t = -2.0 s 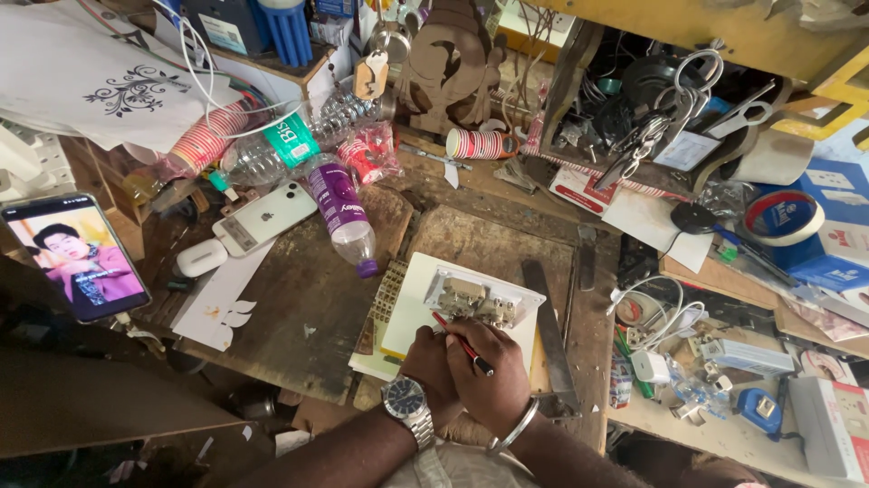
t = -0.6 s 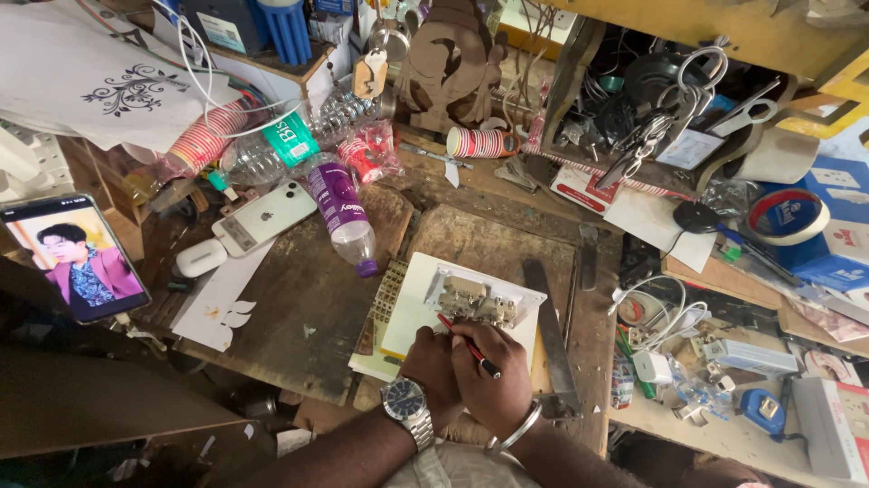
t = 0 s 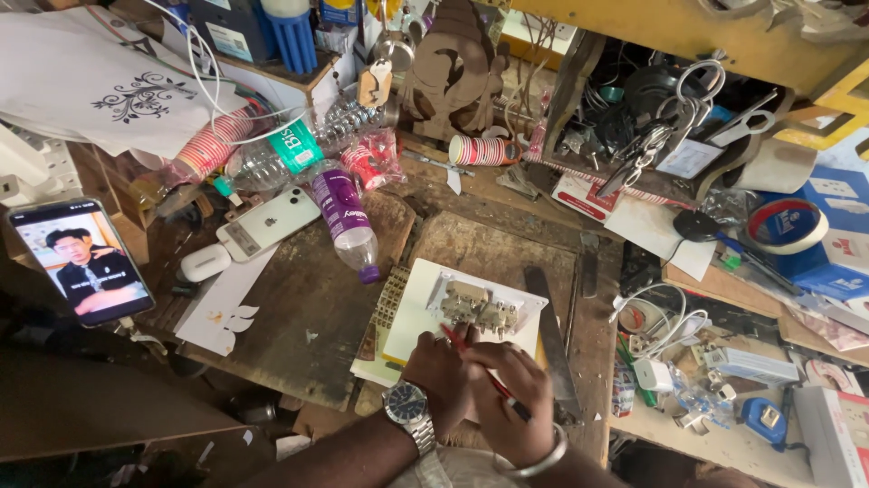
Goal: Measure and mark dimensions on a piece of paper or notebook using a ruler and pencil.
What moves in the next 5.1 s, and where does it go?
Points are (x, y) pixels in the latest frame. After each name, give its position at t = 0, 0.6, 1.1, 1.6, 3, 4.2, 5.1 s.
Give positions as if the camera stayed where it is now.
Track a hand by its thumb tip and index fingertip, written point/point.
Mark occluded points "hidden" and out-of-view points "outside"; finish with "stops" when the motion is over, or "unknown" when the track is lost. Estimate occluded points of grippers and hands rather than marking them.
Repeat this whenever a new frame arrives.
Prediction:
red and black pencil: (485, 371) (552, 301) (462, 310) (584, 331) (608, 397) (555, 365) (559, 399)
white electrical switch and socket plate: (485, 308) (480, 307) (384, 336) (267, 305) (293, 299) stops
metal try square ruler: (551, 344) (551, 344) (551, 344) (544, 332) (587, 344) (502, 335) (503, 333)
left hand: (469, 380)/(473, 348) (477, 405)/(466, 340) (332, 351)/(351, 358) (253, 345)/(271, 346) (522, 470)/(554, 406) (447, 382)/(481, 370) (452, 381)/(482, 370)
right hand: (477, 364)/(472, 356) (527, 304)/(530, 295) (443, 314)/(437, 310) (551, 354)/(568, 330) (565, 379)/(593, 374) (528, 384)/(543, 361) (553, 398)/(547, 379)

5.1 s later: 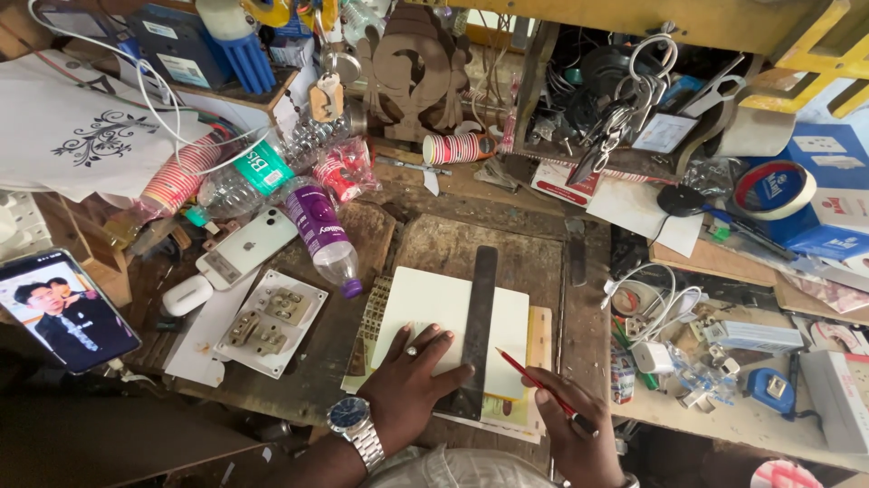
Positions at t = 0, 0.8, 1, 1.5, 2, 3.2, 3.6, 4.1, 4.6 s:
red and black pencil: (546, 390) (523, 409) (522, 373) (555, 436) (525, 288) hidden (549, 435) (541, 366) (543, 374)
metal try square ruler: (478, 332) (475, 331) (477, 331) (477, 332) (407, 305) (351, 271) (382, 281) (456, 332) (485, 333)
white board with yellow edge: (452, 332) (452, 332) (452, 332) (452, 332) (453, 332) (476, 320) (470, 322) (462, 329) (460, 335)
left hand: (436, 385)/(465, 370) (439, 390)/(467, 368) (436, 388)/(468, 367) (439, 390)/(467, 369) (413, 397)/(405, 351) (408, 383)/(389, 346) (411, 399)/(408, 358) (438, 410)/(455, 384) (449, 393)/(479, 374)
right hand: (539, 390)/(532, 371) (516, 413)/(513, 393) (513, 380)/(509, 362) (530, 426)/(525, 408) (509, 311)/(512, 281) (519, 296)/(537, 294) (515, 439)/(513, 445) (510, 390)/(527, 365) (515, 398)/(526, 371)

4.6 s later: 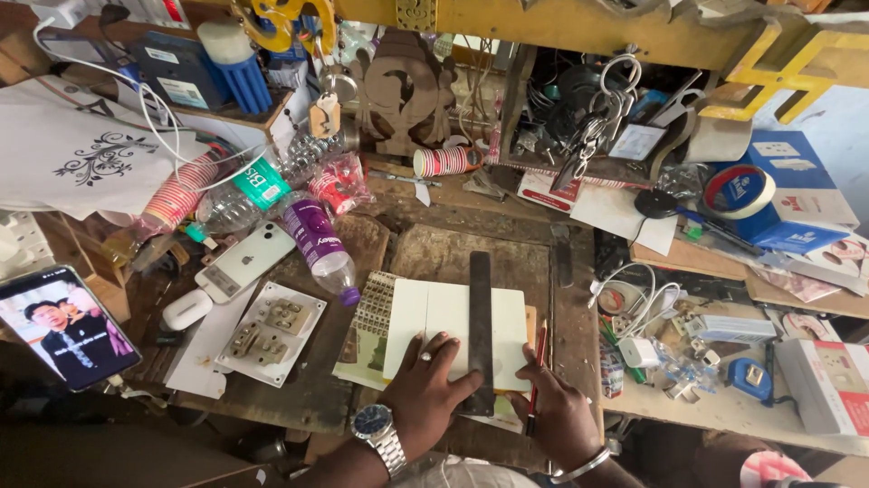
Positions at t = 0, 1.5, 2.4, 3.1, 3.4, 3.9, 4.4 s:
red and black pencil: (538, 373) (515, 332) (541, 432) (555, 397) (548, 390) (535, 391) (533, 386)
left hand: (449, 394)/(477, 374) (448, 403)/(473, 377) (452, 405)/(478, 377) (456, 402)/(481, 376) (457, 401)/(479, 378) (453, 398)/(480, 375) (453, 411)/(479, 377)
right hand: (513, 397)/(522, 371) (505, 338)/(506, 315) (537, 437)/(532, 408) (541, 400)/(537, 376) (537, 396)/(533, 369) (526, 398)/(523, 370) (524, 392)/(521, 370)

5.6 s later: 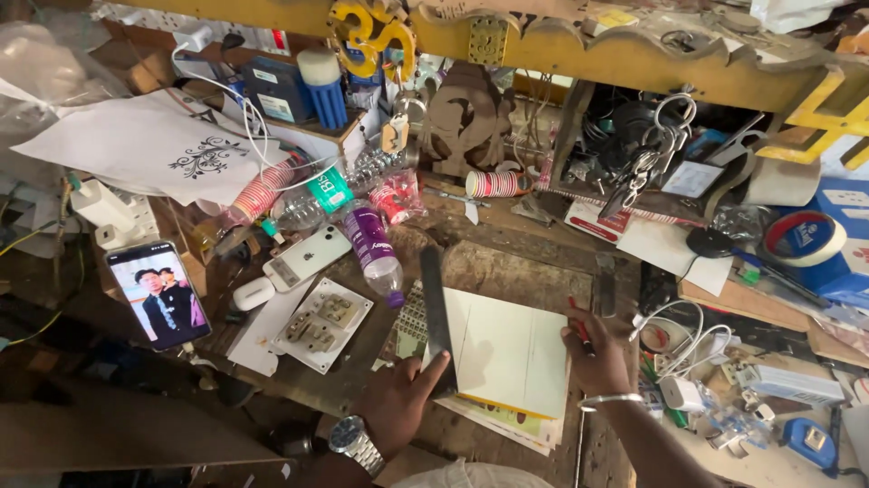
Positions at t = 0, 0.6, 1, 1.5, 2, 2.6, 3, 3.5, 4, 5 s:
red and black pencil: (580, 327) (640, 393) (642, 419) (595, 427) (599, 436) (610, 417) (569, 371) (582, 382) (598, 322) (572, 294)
white electrical switch and socket plate: (323, 324) (323, 324) (323, 324) (323, 324) (318, 320) (357, 326) (464, 382) (507, 395) (543, 294) (529, 277)
metal try square ruler: (437, 319) (455, 291) (426, 319) (438, 290) stops
white board with yellow edge: (502, 352) (532, 377) (537, 367) (517, 362) stops
left hand: (419, 392)/(441, 356) (428, 368)/(458, 338) (420, 410)/(417, 363) (362, 356)/(358, 332) (338, 342)/(298, 296) (360, 351)/(320, 282) (438, 424)/(459, 336) (508, 398)/(528, 335) (520, 318)/(516, 297) (507, 288)/(504, 272)
right hand: (564, 333)/(570, 315) (616, 388)/(617, 377) (615, 410)/(621, 405) (573, 428)/(582, 417) (578, 440)/(582, 421) (587, 428)/(589, 403) (545, 383)/(540, 356) (543, 384)/(536, 376) (566, 322)/(562, 317) (546, 294)/(548, 275)

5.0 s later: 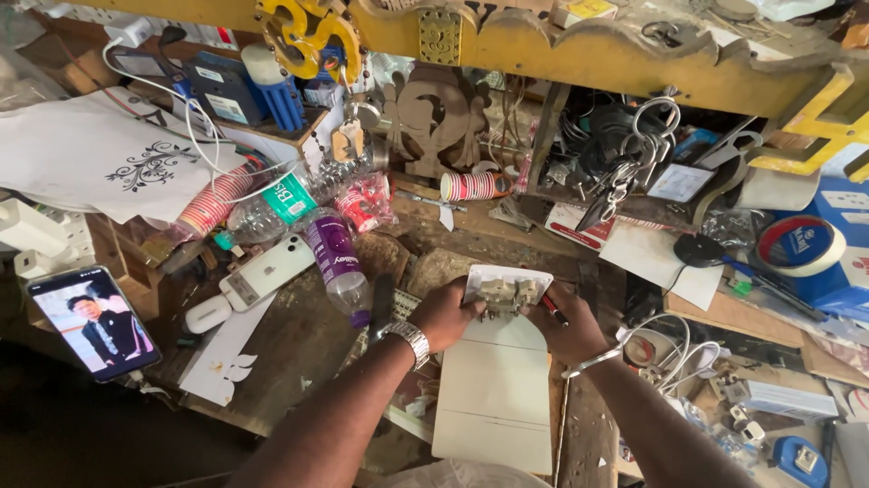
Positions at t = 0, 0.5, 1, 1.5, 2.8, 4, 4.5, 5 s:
red and black pencil: (553, 309) (553, 309) (553, 310) (552, 309) (585, 329) (600, 322) (382, 261) (383, 297)
left hand: (482, 304)/(480, 285) (497, 345)/(489, 321) (507, 366)/(503, 317) (510, 358)/(502, 305) (506, 355)/(499, 307) (507, 354)/(499, 304) (500, 353)/(492, 307) (496, 350)/(488, 315)
right hand: (525, 310)/(526, 289) (530, 312)/(530, 295) (530, 313)/(529, 298) (530, 313)/(530, 299) (572, 328)/(569, 326) (578, 324)/(587, 322) (408, 296)/(388, 271) (419, 296)/(374, 286)

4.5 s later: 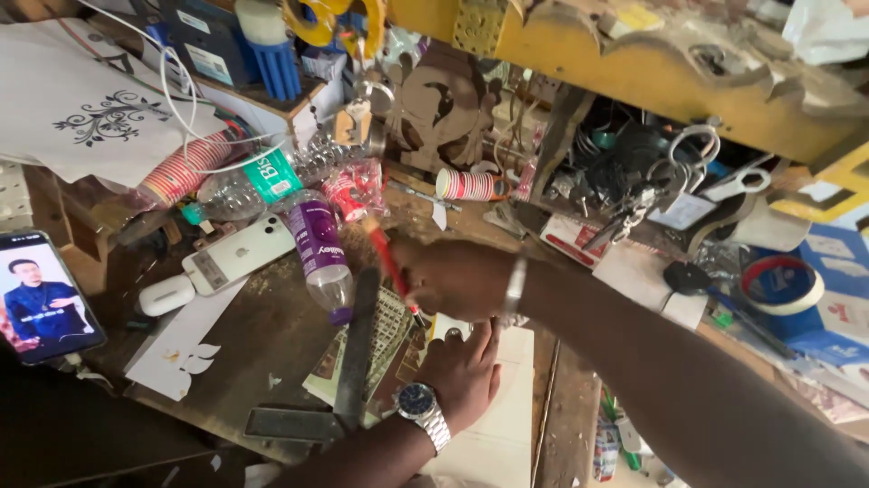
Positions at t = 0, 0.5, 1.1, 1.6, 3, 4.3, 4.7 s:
red and black pencil: (390, 264) (376, 298) (383, 307) (554, 244) (551, 355) (574, 342) (575, 342)
white electrical switch and socket plate: (512, 320) hidden hidden (501, 303) stops
right hand: (414, 307)/(395, 276) (416, 301)/(367, 284) (425, 309)/(377, 297) (513, 237)/(501, 237) (530, 337)/(527, 329) (555, 336)/(553, 338) (554, 335)/(548, 338)

